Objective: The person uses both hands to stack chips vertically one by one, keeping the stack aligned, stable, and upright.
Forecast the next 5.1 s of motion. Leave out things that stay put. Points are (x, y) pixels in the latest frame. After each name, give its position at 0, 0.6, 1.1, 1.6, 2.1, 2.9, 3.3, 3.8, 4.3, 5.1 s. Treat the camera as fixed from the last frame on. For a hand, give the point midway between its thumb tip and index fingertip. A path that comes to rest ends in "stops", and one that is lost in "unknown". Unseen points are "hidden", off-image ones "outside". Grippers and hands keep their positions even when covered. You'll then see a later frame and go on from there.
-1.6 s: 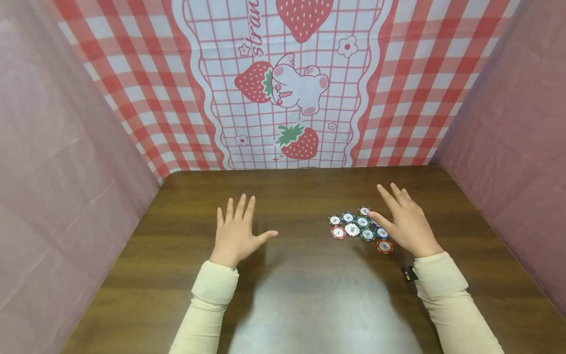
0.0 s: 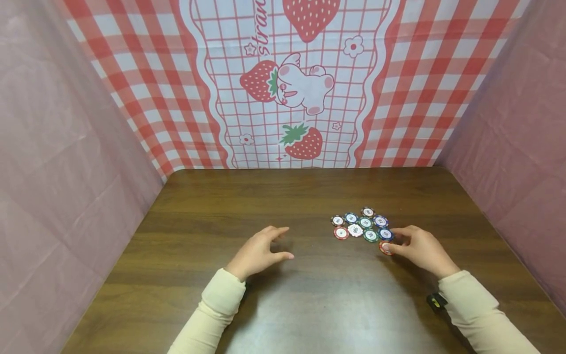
orange-rimmed poker chip: (386, 248) (386, 248) (386, 248) (387, 248) (387, 247) (363, 236) (347, 237) (327, 240) (315, 245) (305, 253)
left hand: (296, 241) (300, 248) (302, 254) (302, 254) (302, 254) (304, 252) (305, 252) (305, 254) stops
right hand: (392, 238) (391, 250) (391, 250) (390, 251) (391, 248) (367, 236) (352, 237) (332, 242) (320, 247) (310, 254)

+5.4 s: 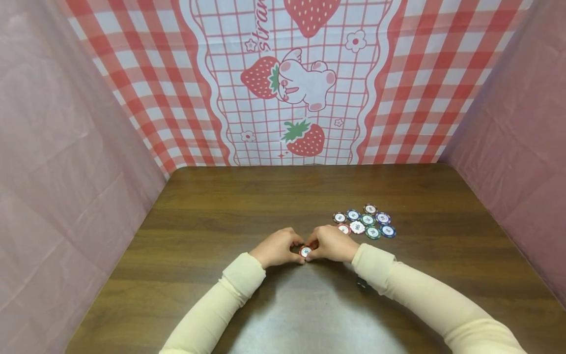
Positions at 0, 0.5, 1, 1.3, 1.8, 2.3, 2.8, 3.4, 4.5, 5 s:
right hand: (311, 254) (311, 254) (314, 247) (318, 237) (343, 224) (373, 215) (391, 219) (394, 227) (390, 233) (390, 231)

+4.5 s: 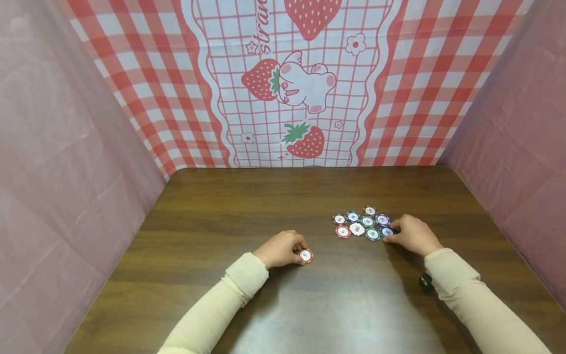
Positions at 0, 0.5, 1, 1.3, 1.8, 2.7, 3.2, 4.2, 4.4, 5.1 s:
blue-rimmed poker chip: (387, 232) (387, 233) (388, 232) (388, 228) (376, 222) (343, 224) (325, 231) (309, 244) (309, 247) (307, 252)
right hand: (389, 234) (390, 232) (392, 231) (391, 227) (380, 222) (348, 225) (329, 232) (314, 246) (314, 248) (312, 252)

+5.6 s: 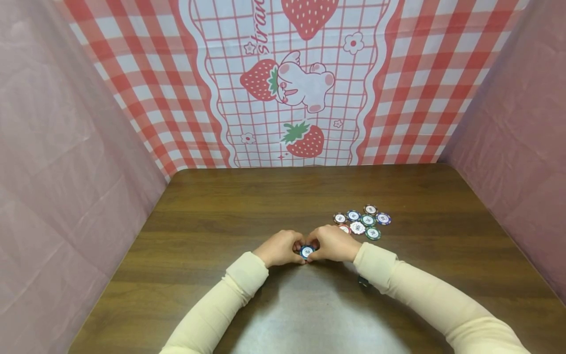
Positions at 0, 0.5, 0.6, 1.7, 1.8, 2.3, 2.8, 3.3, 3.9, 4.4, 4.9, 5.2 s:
right hand: (312, 254) (312, 254) (312, 255) (318, 236) (321, 233) (347, 218) (372, 215) (379, 221) (380, 225) (377, 232) stops

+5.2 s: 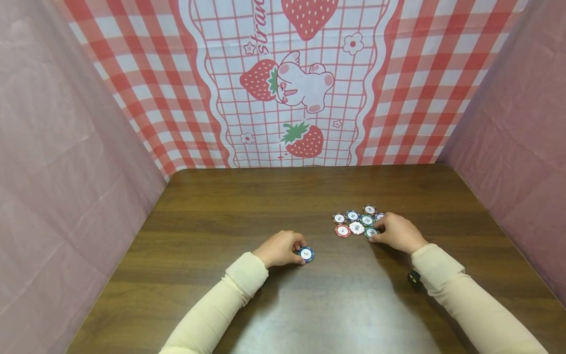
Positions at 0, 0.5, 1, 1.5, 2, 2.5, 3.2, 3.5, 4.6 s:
green-rimmed poker chip: (371, 233) (371, 233) (373, 231) (369, 223) (356, 217) (340, 221) (319, 231) (314, 235) (307, 250)
right hand: (374, 233) (374, 233) (376, 232) (373, 223) (362, 217) (345, 221) (324, 232) (319, 236) (311, 249)

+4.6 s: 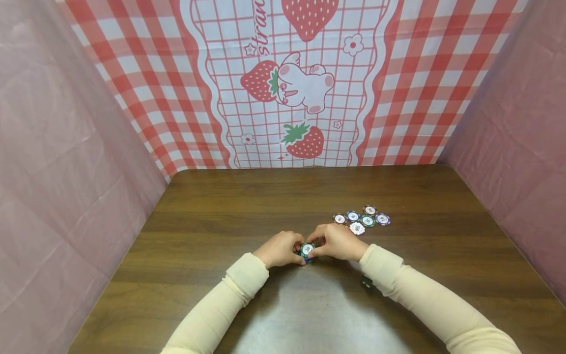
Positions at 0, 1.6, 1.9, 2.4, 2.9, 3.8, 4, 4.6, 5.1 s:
right hand: (312, 249) (310, 253) (310, 253) (312, 248) (321, 231) (364, 211) (375, 208) (393, 210) (391, 211)

